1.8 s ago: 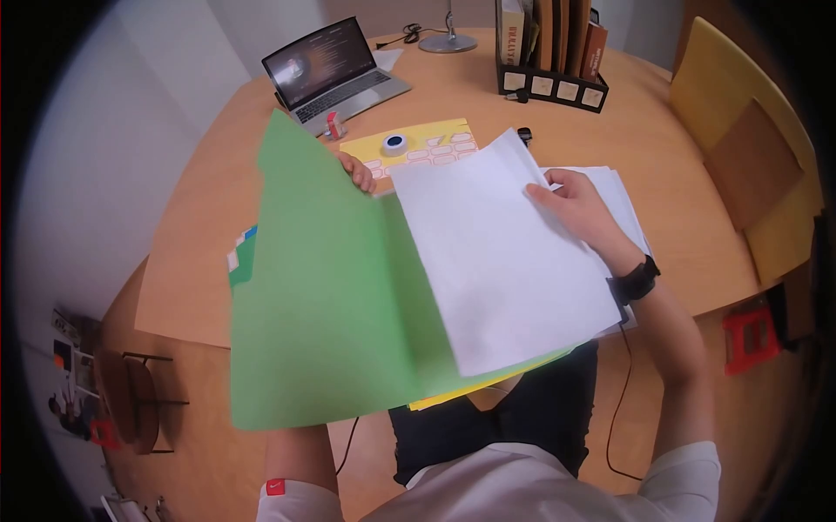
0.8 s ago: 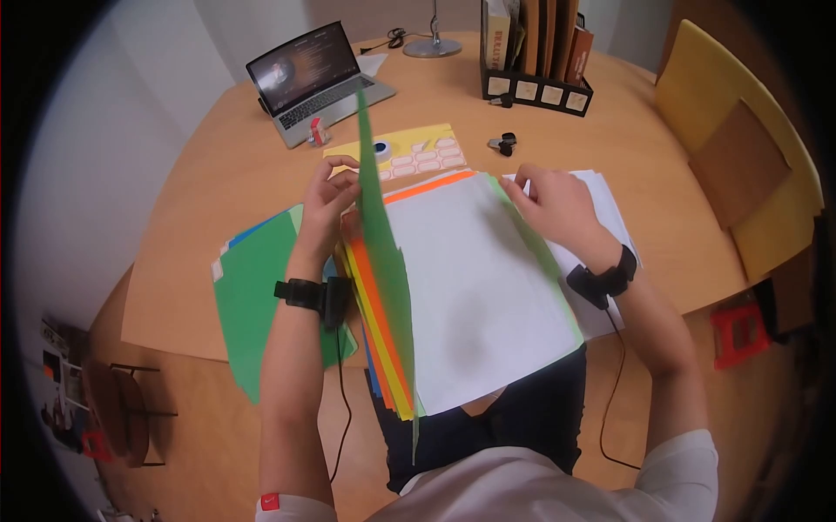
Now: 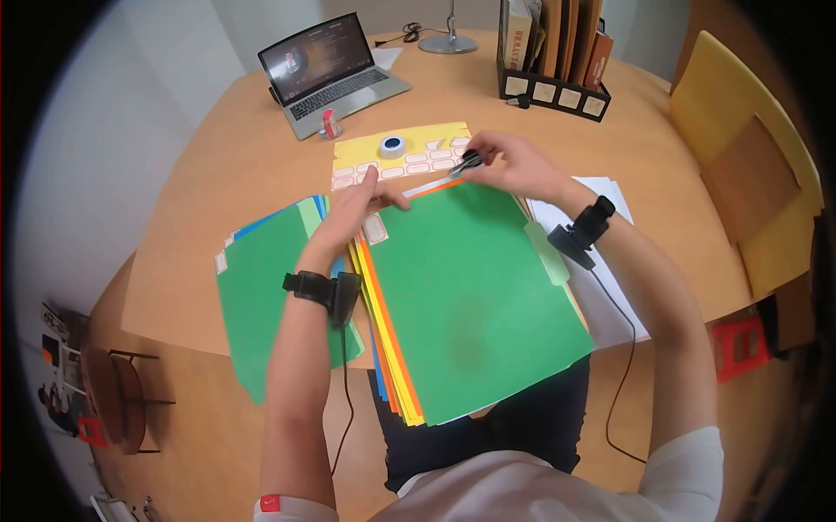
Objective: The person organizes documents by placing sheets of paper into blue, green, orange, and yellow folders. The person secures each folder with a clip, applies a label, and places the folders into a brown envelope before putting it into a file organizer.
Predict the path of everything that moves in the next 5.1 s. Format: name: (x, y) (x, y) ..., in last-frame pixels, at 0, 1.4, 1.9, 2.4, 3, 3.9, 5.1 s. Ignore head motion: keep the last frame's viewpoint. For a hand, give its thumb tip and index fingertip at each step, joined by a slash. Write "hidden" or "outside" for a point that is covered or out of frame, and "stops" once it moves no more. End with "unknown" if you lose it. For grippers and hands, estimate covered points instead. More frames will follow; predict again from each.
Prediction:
small black stapler: (468, 162) (513, 145) stops
green folder: (259, 287) (259, 287) (259, 287) (259, 287) (259, 287) (285, 299) (464, 291)
left hand: (371, 164)/(402, 206) (364, 162)/(401, 205) (352, 161)/(398, 197) (358, 161)/(399, 198) (387, 196)/(393, 183) (254, 260)/(235, 238) (361, 181)/(366, 173)
right hand: (468, 173)/(471, 153) (427, 167)/(448, 166) (372, 213)/(386, 202) (406, 194)/(419, 196) (620, 175)/(615, 192) (609, 172)/(604, 193) (606, 173)/(599, 194)

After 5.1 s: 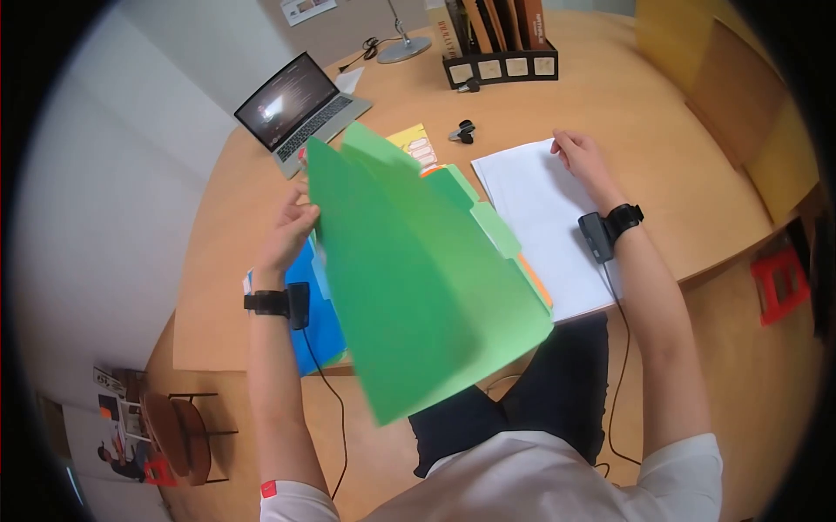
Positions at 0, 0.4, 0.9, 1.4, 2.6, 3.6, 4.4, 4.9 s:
green folder: (411, 281) (421, 269) (399, 284) (369, 300) (354, 308) (340, 311) (433, 275) (436, 278)
white paper sheets: (546, 232) (546, 232) (549, 225) (570, 218) (469, 232) (437, 270) hidden hidden
left hand: (317, 209)/(322, 201) (318, 202)/(320, 194) (281, 207)/(297, 211) (273, 216)/(284, 207) (295, 213)/(307, 208) (313, 206)/(325, 202) (342, 209)/(352, 212) (328, 197)/(356, 215)
right hand: (554, 130)/(555, 154) (554, 131)/(554, 154) (556, 157)/(571, 160) (594, 177)/(609, 179) (492, 173)/(495, 175) (466, 201)/(489, 208) (474, 144)/(487, 138) (449, 141)/(455, 121)

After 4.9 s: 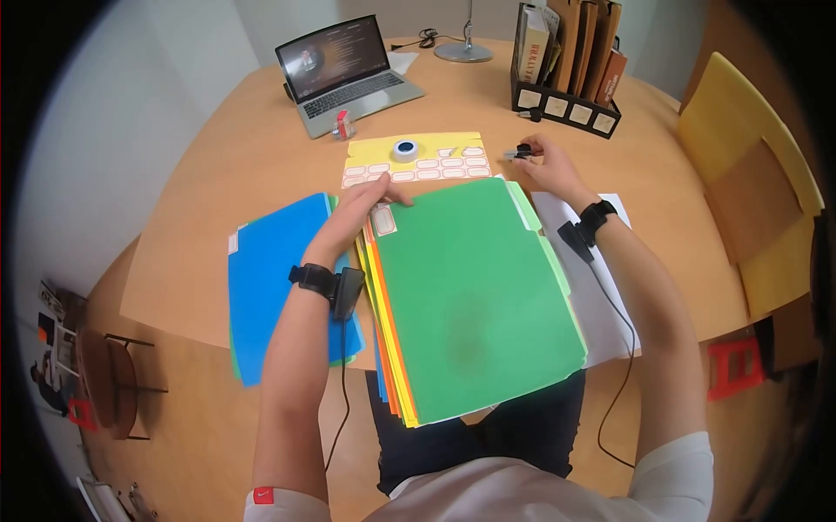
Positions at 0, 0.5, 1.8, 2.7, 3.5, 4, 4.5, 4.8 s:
small black stapler: (521, 153) (445, 185) (535, 159) stops
green folder: (477, 298) (476, 306) (475, 304) (473, 302) (469, 400) stops
blue folder: (274, 274) (274, 274) (274, 274) (274, 274) (274, 274) (300, 296) (291, 287) (228, 241)
left hand: (385, 174)/(405, 205) (382, 169)/(406, 209) (378, 165)/(409, 205) (396, 193)/(407, 200) (350, 160)/(351, 146) (269, 250)/(251, 224) (216, 220)/(209, 222) (129, 183)/(133, 180)
right hand: (513, 162)/(521, 145) (451, 202)/(445, 178) (454, 169)/(464, 168) (462, 168)/(472, 183) (599, 183)/(595, 207) stops

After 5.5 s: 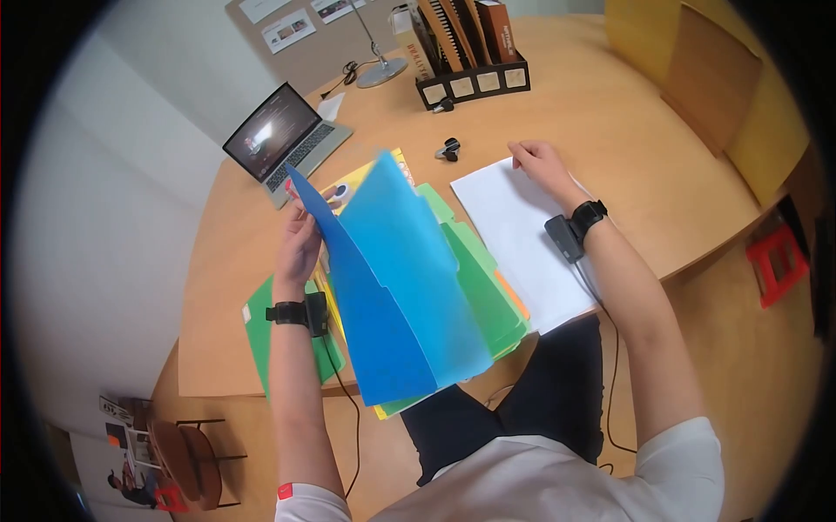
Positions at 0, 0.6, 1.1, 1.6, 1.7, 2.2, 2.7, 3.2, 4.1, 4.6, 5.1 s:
small black stapler: (449, 150) (449, 150) (449, 150) (449, 150) (449, 150) (449, 150) (449, 150) (447, 151) (370, 209) (440, 150) (442, 155)
blue folder: (392, 294) (342, 315) (332, 324) (318, 325) (318, 325) (304, 336) (318, 310) (397, 298) (401, 306) (399, 301) (407, 302)
white paper sheets: (525, 241) (525, 241) (544, 228) (522, 144) (495, 147) (406, 279) (398, 300) hidden hidden hidden hidden
left hand: (308, 214)/(316, 198) (269, 229)/(281, 225) (268, 228)/(281, 226) (265, 229)/(279, 233) (267, 229)/(280, 233) (271, 228)/(284, 229) (297, 229)/(298, 219) (338, 235)/(348, 238) (306, 216)/(347, 234) stops
right hand: (511, 147)/(518, 167) (513, 143)/(530, 162) (575, 185)/(592, 188) (595, 96)/(597, 102) (579, 85)/(578, 94) (422, 214)/(443, 213) (407, 242)/(438, 242) (448, 158)/(449, 132) (371, 217)/(367, 198) (422, 153)/(433, 135) (372, 199)/(387, 189)

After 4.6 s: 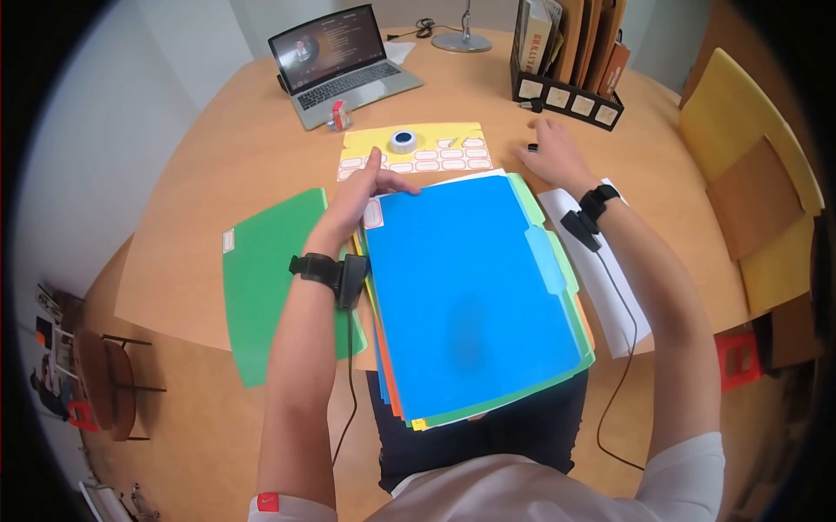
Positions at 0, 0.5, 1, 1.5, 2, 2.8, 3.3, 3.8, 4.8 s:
green folder: (265, 274) (265, 274) (265, 274) (265, 274) (265, 274) (281, 300) (233, 295) (455, 270) (415, 286)
white paper sheets: (604, 274) (604, 274) (604, 274) (604, 274) (604, 274) (604, 274) (604, 274) (604, 274) (623, 270)
left hand: (374, 147)/(412, 190) (370, 147)/(412, 189) (354, 141)/(411, 184) (406, 188)/(414, 190) (378, 164)/(381, 153) (225, 260)/(216, 253) (134, 244)/(140, 222) (338, 164)/(346, 148) (327, 155)/(342, 153)
right hand: (518, 143)/(533, 130) (444, 163)/(456, 160) (382, 209)/(392, 203) (488, 153)/(497, 173) (635, 186)/(628, 209) (633, 192)/(627, 215) (629, 191)/(623, 213) (630, 191)/(623, 213) (628, 203)/(632, 215)

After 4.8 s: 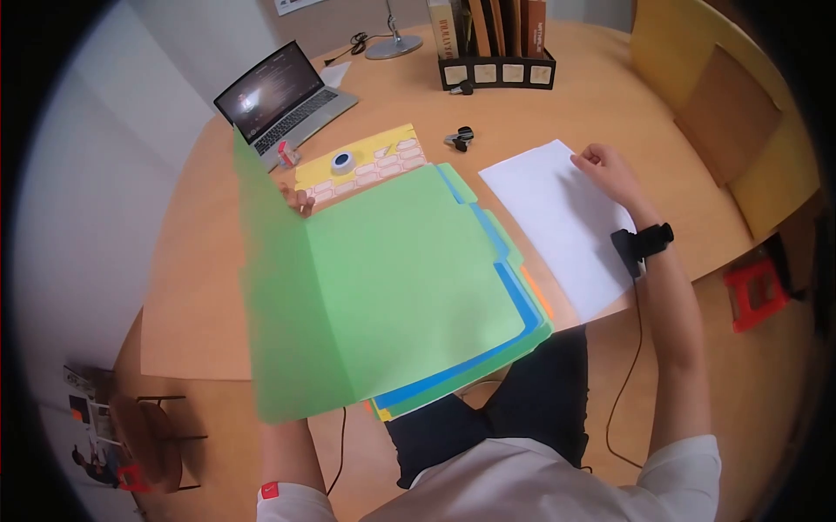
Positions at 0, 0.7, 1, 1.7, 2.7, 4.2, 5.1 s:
green folder: (346, 294) (325, 311) (306, 318) (292, 314) (391, 285) stops
white paper sheets: (559, 228) (546, 147) (427, 251) (394, 286) hidden hidden hidden
left hand: (267, 200)/(281, 193) (267, 209)/(282, 199) (265, 209)/(280, 201) (271, 205)/(284, 196) (323, 193)/(344, 208) (293, 184)/(345, 203) (291, 186)/(345, 201)
right hand: (572, 157)/(583, 168) (608, 116)/(600, 124) (469, 188)/(480, 188) (431, 230)/(443, 229) (455, 145)/(467, 132) (377, 169)/(402, 161) (330, 212)/(351, 208)

